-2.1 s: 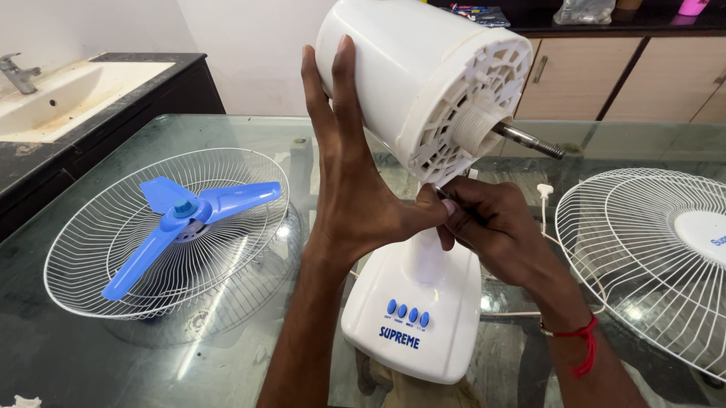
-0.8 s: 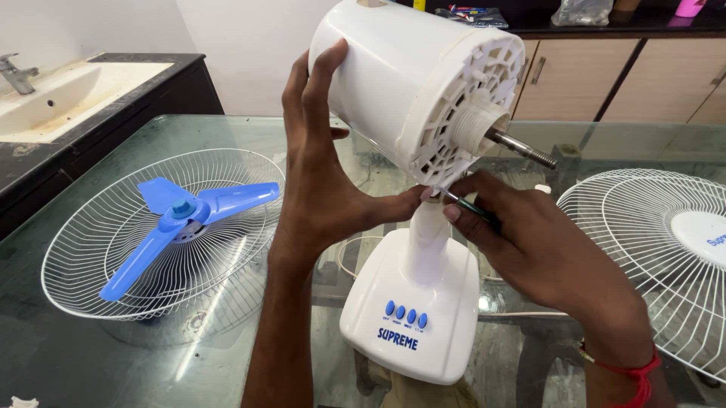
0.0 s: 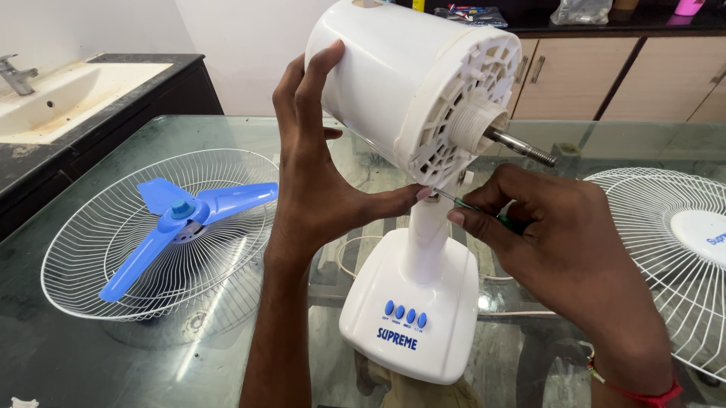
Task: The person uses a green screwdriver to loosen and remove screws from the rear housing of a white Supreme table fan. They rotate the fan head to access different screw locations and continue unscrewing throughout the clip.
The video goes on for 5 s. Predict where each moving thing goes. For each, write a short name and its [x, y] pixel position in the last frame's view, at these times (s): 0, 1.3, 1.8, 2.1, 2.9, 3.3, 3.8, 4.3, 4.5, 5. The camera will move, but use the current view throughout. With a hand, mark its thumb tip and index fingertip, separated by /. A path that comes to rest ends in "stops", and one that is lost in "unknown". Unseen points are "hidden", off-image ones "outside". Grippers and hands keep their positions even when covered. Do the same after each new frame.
green screwdriver: [484, 212] [451, 209] [444, 205] [443, 204] [468, 196] [478, 207] [485, 206] [484, 209] [488, 214] [477, 206]
left hand: [426, 194]/[326, 62] [427, 194]/[327, 47] [428, 203]/[324, 49] [426, 203]/[320, 47] [425, 194]/[321, 41] [425, 193]/[324, 55] [426, 194]/[322, 59] [431, 190]/[324, 60] [430, 193]/[326, 61] [426, 190]/[321, 54]
right hand: [462, 220]/[480, 212] [422, 210]/[423, 212] [433, 206]/[441, 213] [435, 207]/[441, 211] [460, 207]/[444, 210] [463, 205]/[451, 211] [455, 200]/[450, 193] [459, 203]/[452, 186] [463, 202]/[453, 184] [444, 195]/[441, 190]

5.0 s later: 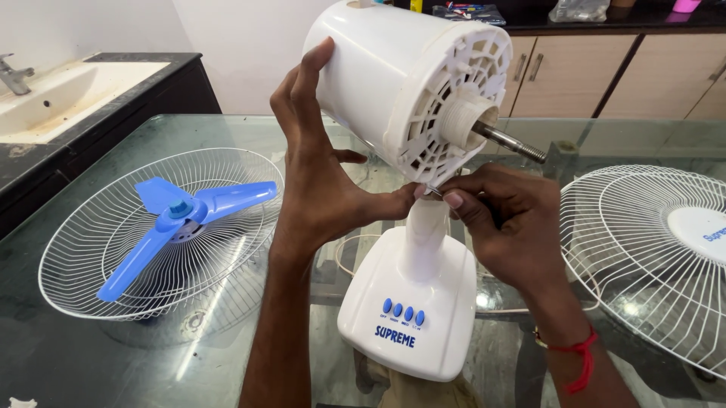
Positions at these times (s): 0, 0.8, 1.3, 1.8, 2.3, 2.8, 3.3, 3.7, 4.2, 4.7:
green screwdriver: [475, 203] [477, 206] [468, 208] [458, 228] [449, 227] [457, 235] [456, 235] [457, 237] [453, 239] [447, 236]
left hand: [425, 187]/[318, 50] [423, 189]/[322, 51] [422, 190]/[318, 49] [424, 192]/[321, 54] [420, 195]/[323, 59] [416, 195]/[314, 59] [388, 187]/[341, 150] [430, 266]/[410, 254] [451, 255]/[455, 253] [449, 254]/[457, 244]
right hand: [443, 192]/[440, 186] [451, 193]/[453, 190] [446, 198]/[446, 195] [442, 194]/[435, 207] [441, 193]/[427, 209] [444, 194]/[427, 211] [442, 194]/[427, 207] [438, 201]/[429, 198] [433, 201]/[427, 193] [441, 189]/[481, 178]

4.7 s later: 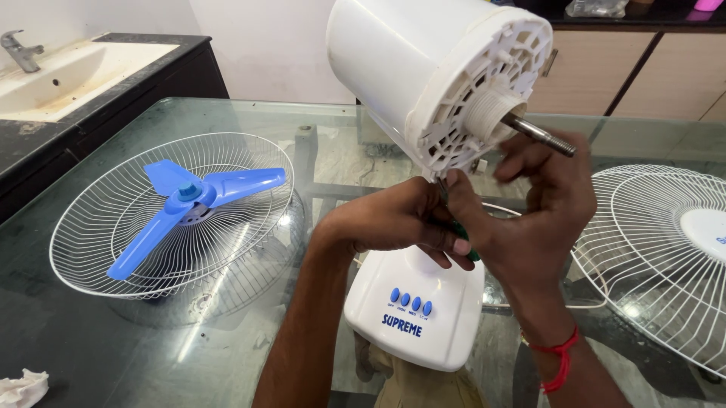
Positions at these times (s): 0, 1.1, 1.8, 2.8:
green screwdriver: [459, 227] [456, 206] [457, 205] [361, 208]
left hand: [462, 244]/[469, 235] [454, 234]/[464, 209] [459, 232]/[461, 214] [343, 239]/[352, 228]
right hand: [458, 177]/[500, 167] [442, 180]/[556, 132] [441, 177]/[557, 137] [454, 184]/[571, 131]

